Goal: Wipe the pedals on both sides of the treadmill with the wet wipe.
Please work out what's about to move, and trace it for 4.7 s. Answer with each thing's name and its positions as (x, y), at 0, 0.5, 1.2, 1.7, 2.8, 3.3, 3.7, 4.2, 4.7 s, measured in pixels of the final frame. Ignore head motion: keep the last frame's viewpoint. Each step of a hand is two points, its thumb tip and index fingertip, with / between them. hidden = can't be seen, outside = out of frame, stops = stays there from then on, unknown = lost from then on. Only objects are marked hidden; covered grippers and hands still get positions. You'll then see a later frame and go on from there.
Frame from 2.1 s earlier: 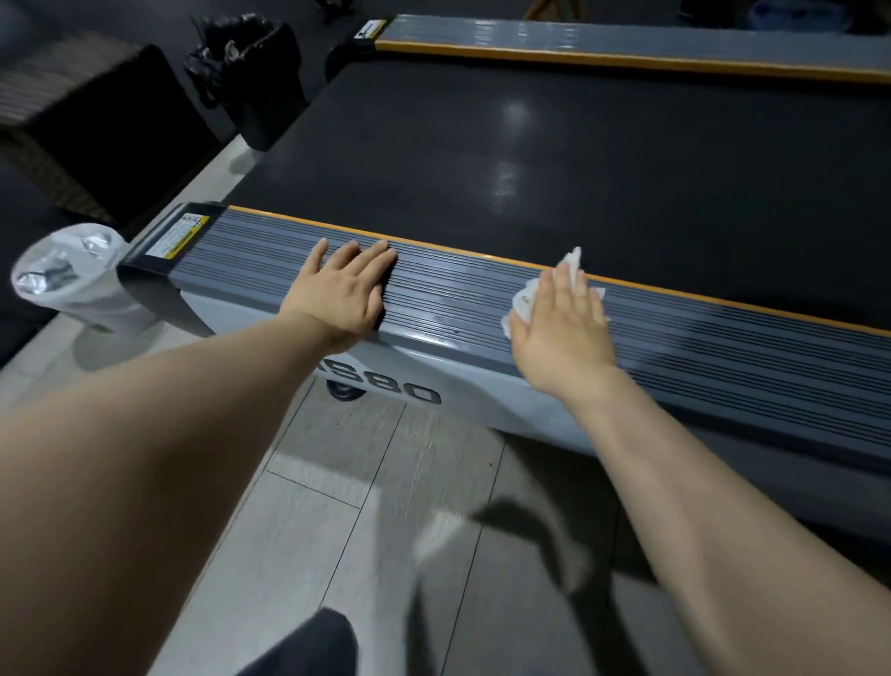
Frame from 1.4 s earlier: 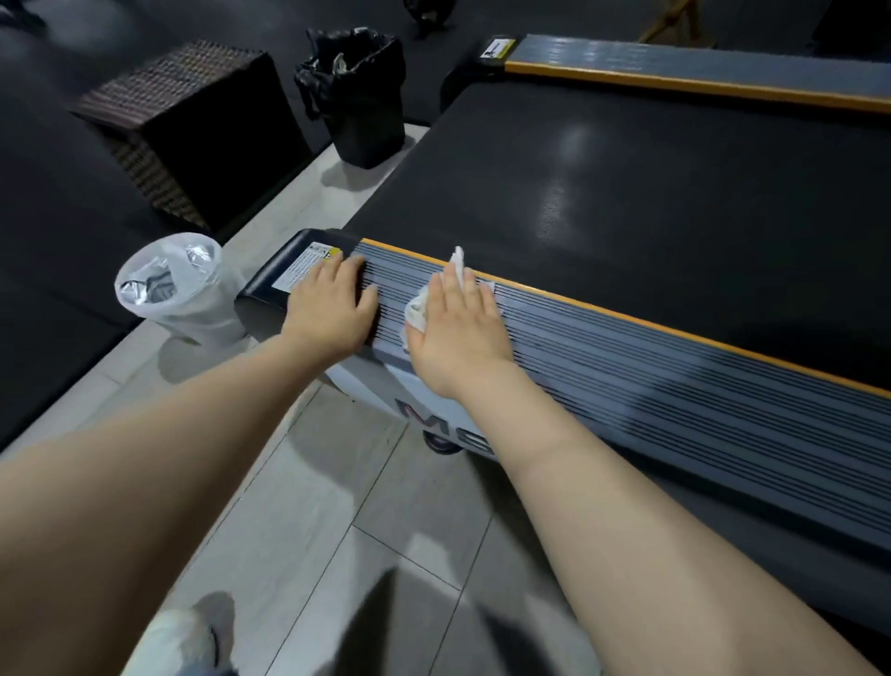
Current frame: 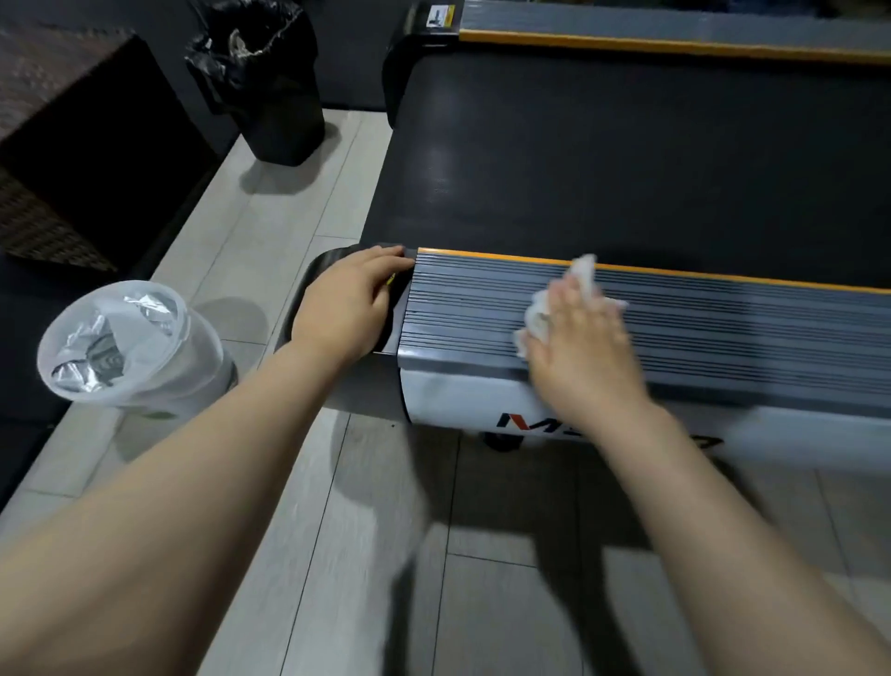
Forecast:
white wet wipe: (564, 301) (591, 338) (434, 432) (488, 438) (619, 409) (675, 394) (681, 465) (847, 405) (859, 412)
left hand: (382, 276)/(412, 255) (379, 277)/(410, 255) (412, 313)/(432, 287) (479, 375)/(492, 330) (551, 414)/(588, 349) (605, 418)/(642, 359) (635, 428)/(683, 370) stops
right hand: (530, 328)/(559, 298) (582, 390)/(582, 326) (481, 453)/(438, 441) (544, 458)/(496, 446) (655, 452)/(613, 421) (714, 433)/(679, 401) (730, 497)/(689, 455) (842, 419)/(873, 419) (874, 428)/(875, 419)

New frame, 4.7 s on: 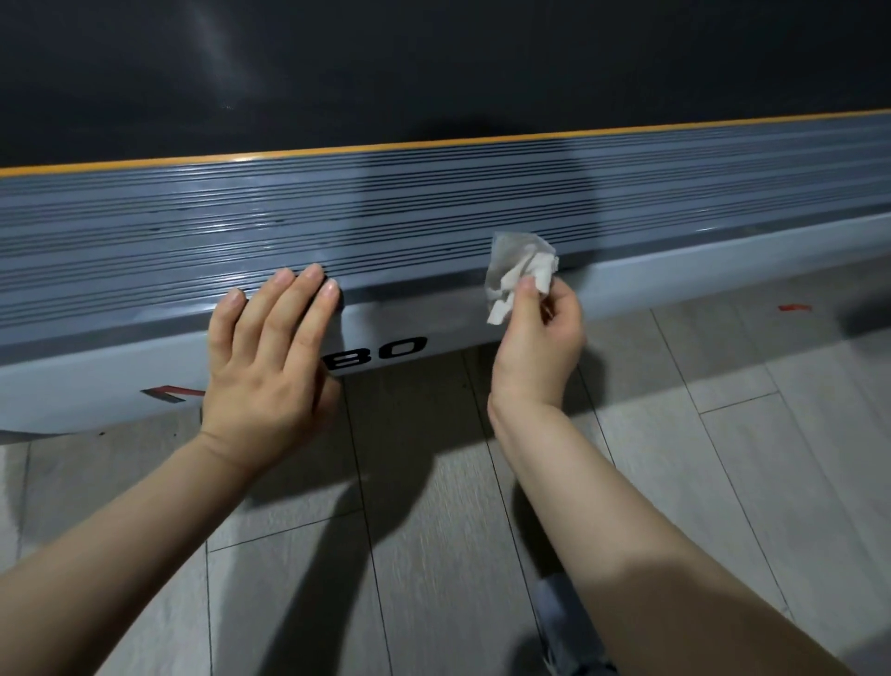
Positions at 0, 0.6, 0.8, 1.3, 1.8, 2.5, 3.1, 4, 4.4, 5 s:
white wet wipe: (518, 272) (627, 262) (517, 344) (399, 331) outside outside outside outside outside outside
left hand: (308, 351)/(318, 275) (308, 353)/(319, 275) (308, 354)/(322, 275) (236, 387)/(264, 286) outside outside outside outside outside outside
right hand: (531, 284)/(531, 274) (606, 275)/(619, 264) (548, 325)/(541, 317) (417, 336)/(405, 315) outside outside outside outside outside outside

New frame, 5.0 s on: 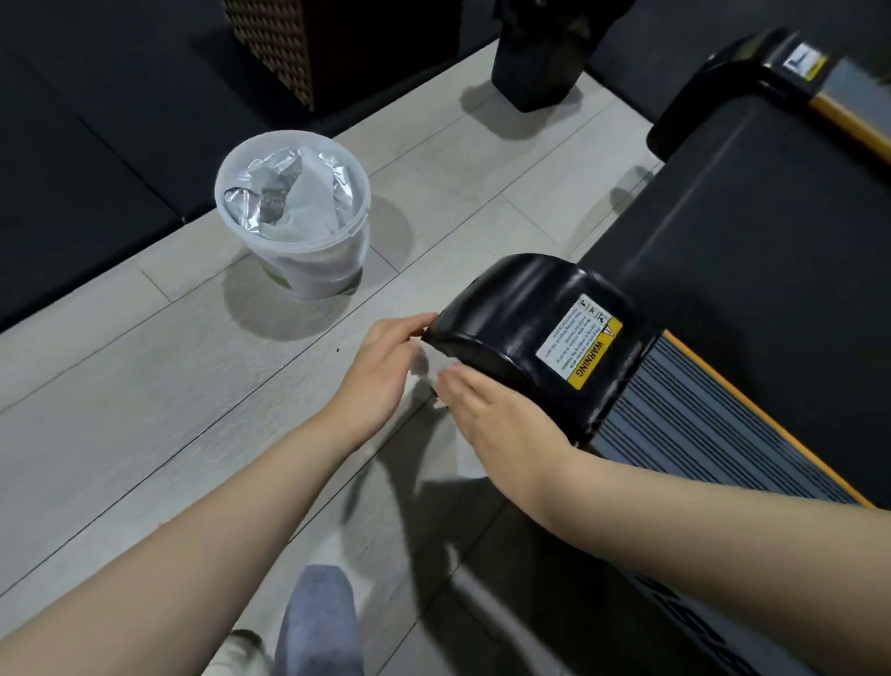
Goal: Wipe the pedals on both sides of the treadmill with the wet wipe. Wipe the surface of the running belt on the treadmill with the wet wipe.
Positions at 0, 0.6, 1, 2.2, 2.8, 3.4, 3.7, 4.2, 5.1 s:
white wet wipe: (466, 449) (494, 382) (503, 380) (735, 317) (757, 367) (645, 268) (622, 238) (587, 246) (664, 173)
left hand: (414, 342)/(440, 313) (452, 315)/(470, 305) (501, 293)/(515, 266) (785, 456)/(732, 349) (738, 436)/(716, 374) (664, 313)/(610, 278) (634, 279)/(601, 249) (615, 282)/(575, 275) (610, 285)/(567, 265)
right hand: (466, 447)/(425, 391) (536, 447)/(492, 392) (541, 441)/(507, 387) (783, 356)/(756, 348) (792, 401)/(761, 386) (658, 295)/(647, 296) (630, 270)/(612, 274) (606, 217)/(599, 223) (692, 138)/(679, 150)

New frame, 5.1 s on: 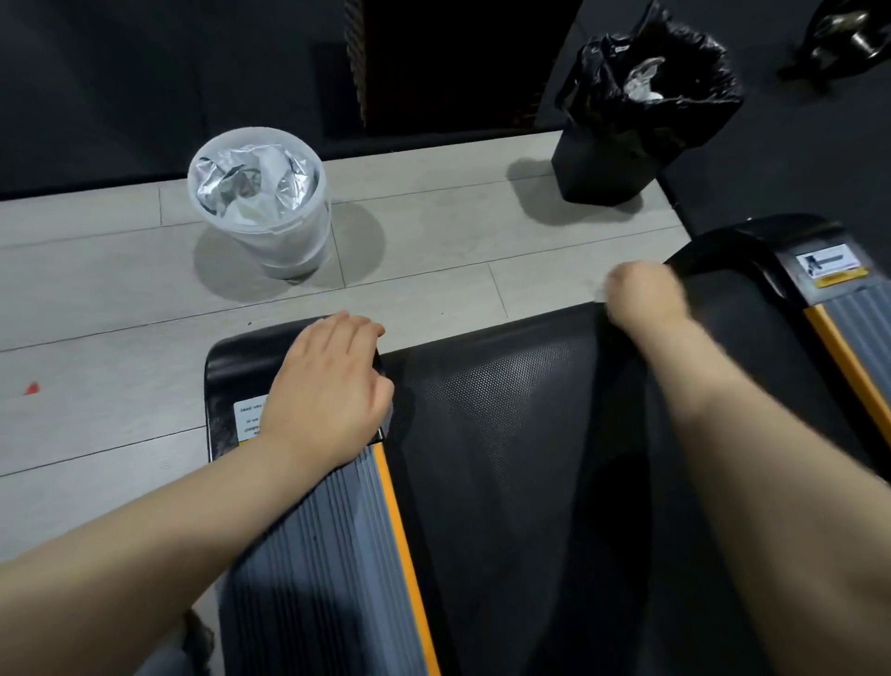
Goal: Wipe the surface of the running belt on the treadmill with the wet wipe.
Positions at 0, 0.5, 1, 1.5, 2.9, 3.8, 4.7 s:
white wet wipe: (558, 305) (628, 290) (570, 304) hidden (474, 482) (645, 403) (463, 495)
left hand: (368, 374)/(371, 339) (411, 380)/(388, 351) (517, 415)/(461, 357) (465, 386)/(443, 331) (375, 449)/(367, 390) (427, 509)/(400, 440) (437, 508)/(420, 434)
right hand: (620, 286)/(613, 293) (636, 293)/(628, 292) (584, 317)/(569, 306) (468, 405)/(450, 375) (493, 526)/(490, 489) (653, 432)/(654, 428) (491, 538)/(466, 524)

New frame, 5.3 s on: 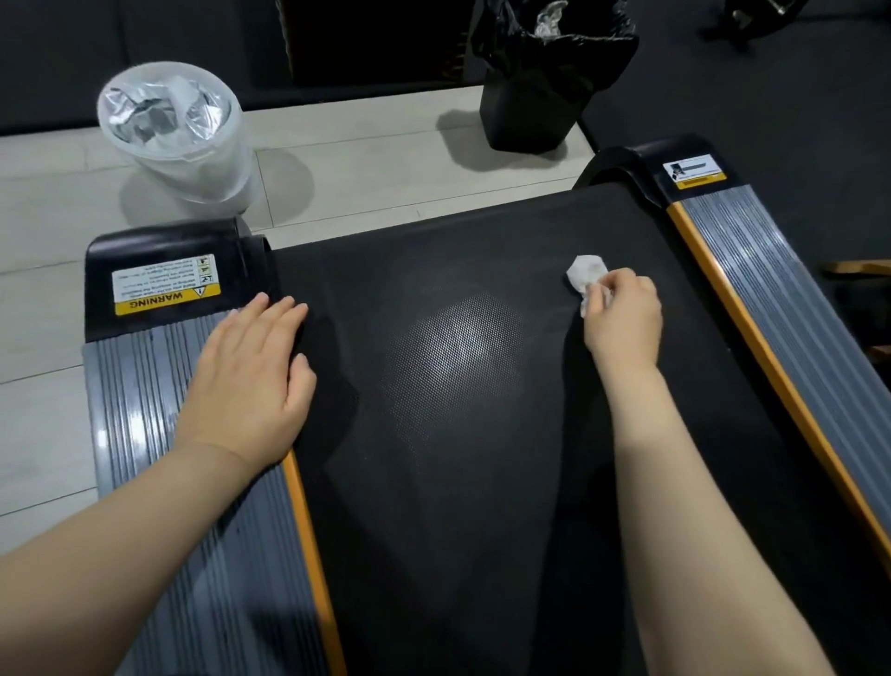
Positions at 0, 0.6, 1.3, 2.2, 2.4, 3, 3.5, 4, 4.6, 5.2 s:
white wet wipe: (588, 277) (314, 419) (533, 359) (546, 358) (504, 401) (341, 568) (489, 453) (536, 439) (608, 467) (624, 439)
left hand: (301, 354)/(297, 307) (288, 379)/(285, 329) (374, 428)/(379, 377) (352, 416)/(369, 360) (317, 414)/(325, 354) (317, 494)/(327, 429) (334, 527)/(360, 449) (327, 534)/(360, 469) (326, 537)/(355, 473) (314, 539)/(346, 471)
right hand: (603, 286)/(609, 286) (338, 459)/(323, 447) (512, 389)/(508, 387) (560, 398)/(558, 398) (335, 521)/(322, 500) (349, 614)/(342, 597) (488, 495)/(493, 483) (550, 485)/(553, 476) (613, 513)/(608, 507) (636, 481)/(643, 478)

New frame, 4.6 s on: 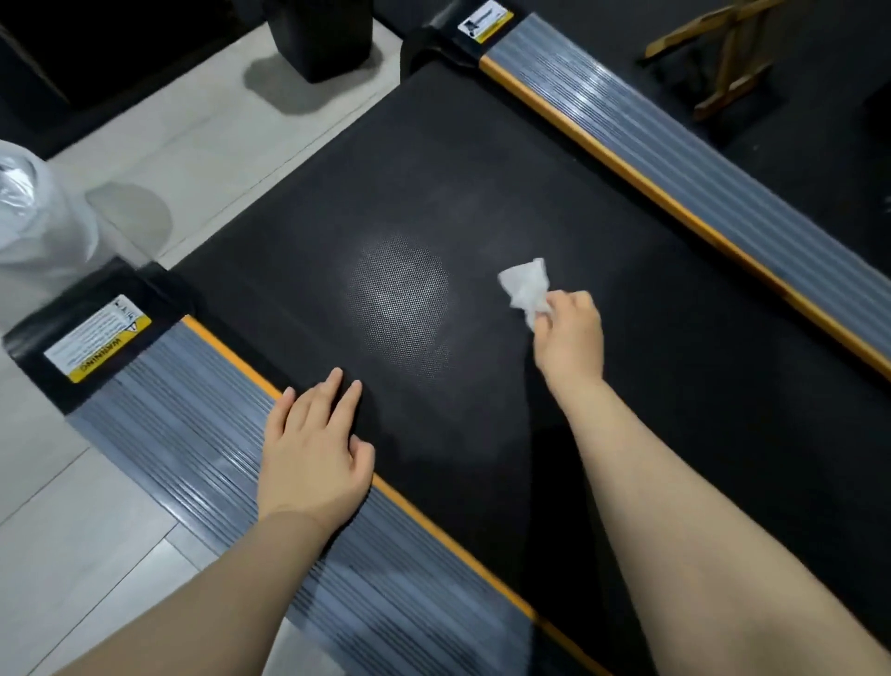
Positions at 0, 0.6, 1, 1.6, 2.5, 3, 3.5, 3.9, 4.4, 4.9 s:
white wet wipe: (526, 289) (528, 263) (465, 323) (536, 177) (521, 140) (580, 185) (406, 476) (617, 210) (429, 469) (640, 228)
left hand: (353, 437)/(350, 391) (345, 443)/(342, 394) (457, 432)/(423, 392) (459, 422)/(419, 384) (432, 328)/(389, 295) (382, 367)/(344, 334) (355, 408)/(337, 372) (353, 408)/(338, 373) (360, 416)/(344, 377) (395, 442)/(380, 400)
right hand: (543, 316)/(540, 316) (550, 287)/(554, 283) (498, 331)/(492, 324) (558, 195)/(558, 193) (562, 155)/(544, 152) (600, 193)/(589, 186) (432, 487)/(417, 481) (651, 212)/(645, 226) (452, 455)/(434, 457) (661, 238)/(650, 248)

